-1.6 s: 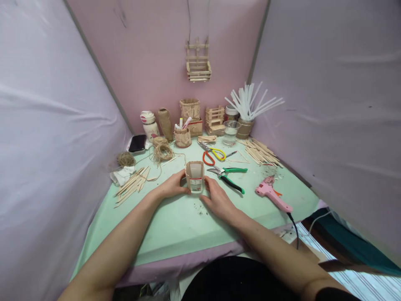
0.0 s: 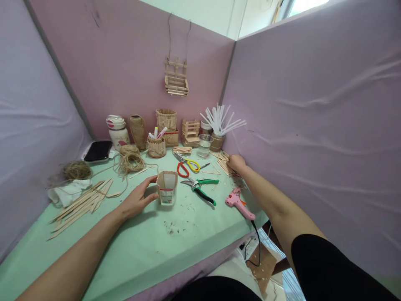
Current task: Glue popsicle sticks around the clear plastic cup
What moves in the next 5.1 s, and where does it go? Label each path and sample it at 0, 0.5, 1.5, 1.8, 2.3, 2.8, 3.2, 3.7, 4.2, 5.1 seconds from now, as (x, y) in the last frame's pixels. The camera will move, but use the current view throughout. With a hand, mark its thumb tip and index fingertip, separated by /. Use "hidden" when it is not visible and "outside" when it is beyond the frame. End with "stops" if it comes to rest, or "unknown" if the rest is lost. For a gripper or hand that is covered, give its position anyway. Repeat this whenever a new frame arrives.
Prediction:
pink hot glue gun: (239, 203) (239, 203) (239, 203) (239, 203) (239, 203) (239, 203) (237, 204) (236, 205) (222, 210) (170, 231)
wooden popsicle stick: hidden (232, 161) (177, 193) (173, 192) (174, 198) (168, 246) (165, 239) (133, 208) (143, 213) (148, 223)
left hand: (159, 193)/(159, 176) (146, 180)/(149, 174) (158, 193)/(160, 191) (159, 192)/(159, 191) (161, 198)/(163, 196) (179, 238)/(180, 234) (169, 232)/(171, 226) (128, 199)/(128, 194) (134, 205)/(136, 199) (143, 217)/(146, 208)
right hand: (227, 164)/(229, 160) (239, 160)/(241, 163) (193, 193)/(198, 198) (194, 198)/(191, 197) (197, 203)/(190, 203) (181, 224)/(176, 233) (209, 205)/(209, 194) (235, 210)/(242, 208) unknown

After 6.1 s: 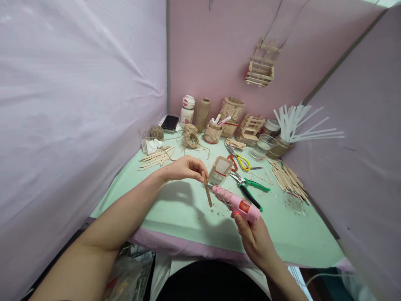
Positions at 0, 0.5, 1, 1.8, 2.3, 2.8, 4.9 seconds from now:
pink hot glue gun: (238, 204) (238, 204) (238, 206) (237, 207) (288, 200) hidden (276, 218)
wooden popsicle stick: (207, 191) (206, 187) (205, 182) (202, 176) (205, 182) (212, 175) (216, 180)
left hand: (206, 183)/(207, 178) (205, 180)/(206, 175) (204, 175)/(203, 171) (200, 169)/(199, 165) (204, 173)/(204, 170) (211, 179)/(214, 174) unknown
right hand: (235, 212)/(225, 203) (233, 212)/(223, 193) (232, 212)/(223, 192) (232, 212)/(222, 195) (281, 207)/(288, 215) unknown

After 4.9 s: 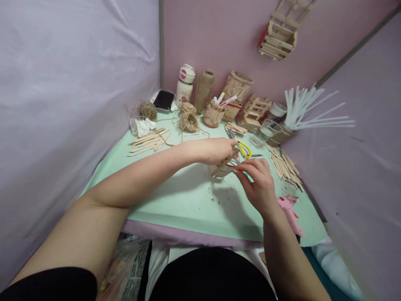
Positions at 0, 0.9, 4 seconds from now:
right hand: (235, 170)/(234, 171) (233, 169)/(232, 170) (229, 163)/(231, 168)

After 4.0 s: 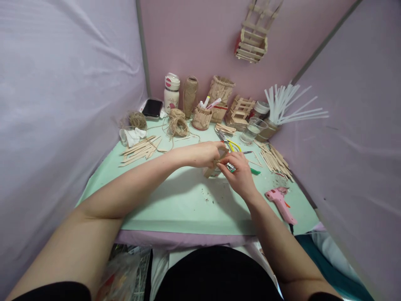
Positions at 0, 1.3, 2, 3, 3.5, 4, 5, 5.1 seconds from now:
clear plastic cup partly covered with sticks: (215, 166) (215, 165) (221, 146) (225, 146) (227, 146) (231, 147) (220, 155) (218, 158)
wooden popsicle stick: (213, 167) (213, 167) (217, 150) (220, 150) (222, 151) (225, 152) hidden hidden
left hand: (214, 165)/(214, 168) (216, 167)/(213, 169) (217, 142)/(216, 141) (223, 147)/(220, 147) (225, 146)/(221, 147) (228, 150)/(225, 149) (218, 160)/(216, 160) (217, 164)/(215, 164)
right hand: (217, 163)/(220, 168) (217, 164)/(219, 167) (226, 160)/(230, 149) (226, 159)/(230, 149) (227, 157)/(232, 149) (226, 155)/(235, 148) (236, 160)/(238, 154) (234, 161)/(236, 155)

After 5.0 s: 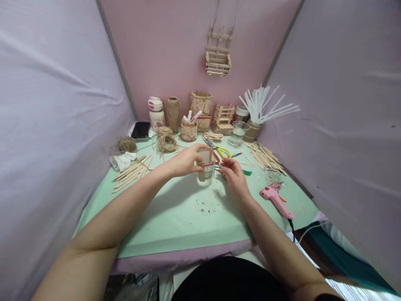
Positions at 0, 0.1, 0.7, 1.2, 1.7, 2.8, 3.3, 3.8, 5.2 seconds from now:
left hand: (205, 170)/(203, 170) (205, 173)/(203, 174) (202, 177)/(207, 143) (203, 174)/(208, 158) (203, 175)/(208, 157) (202, 184)/(202, 165) (202, 184)/(202, 166) (202, 184)/(201, 165) (204, 181)/(194, 152)
right hand: (222, 166)/(224, 160) (220, 167)/(222, 161) (211, 178)/(204, 162) (211, 177)/(202, 165) (211, 177)/(203, 164) (206, 180)/(210, 158) (205, 181)/(210, 159) (204, 180)/(209, 159) (271, 160)/(273, 158)

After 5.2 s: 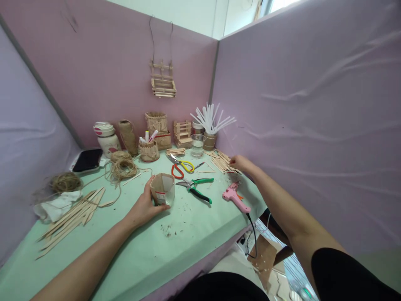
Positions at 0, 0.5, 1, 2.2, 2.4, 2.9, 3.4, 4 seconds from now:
pink hot glue gun: (234, 198) (234, 198) (234, 198) (234, 198) (234, 198) (234, 197) (228, 191) (182, 222)
wooden popsicle stick: hidden hidden hidden (181, 222) (175, 220) (157, 214) (136, 206) (142, 219)
left hand: (168, 204)/(154, 175) (167, 202)/(155, 176) (165, 200)/(151, 173) (179, 226)/(182, 220) (181, 236)/(191, 230) (169, 231)/(179, 225) (130, 197)/(131, 186) (138, 204)/(143, 196)
right hand: (227, 166)/(229, 163) (223, 167)/(225, 165) (224, 161)/(226, 161) (184, 219)/(187, 212) (215, 203)/(221, 201) (229, 202)/(239, 203) (225, 198)/(229, 198) (182, 235)/(173, 225)

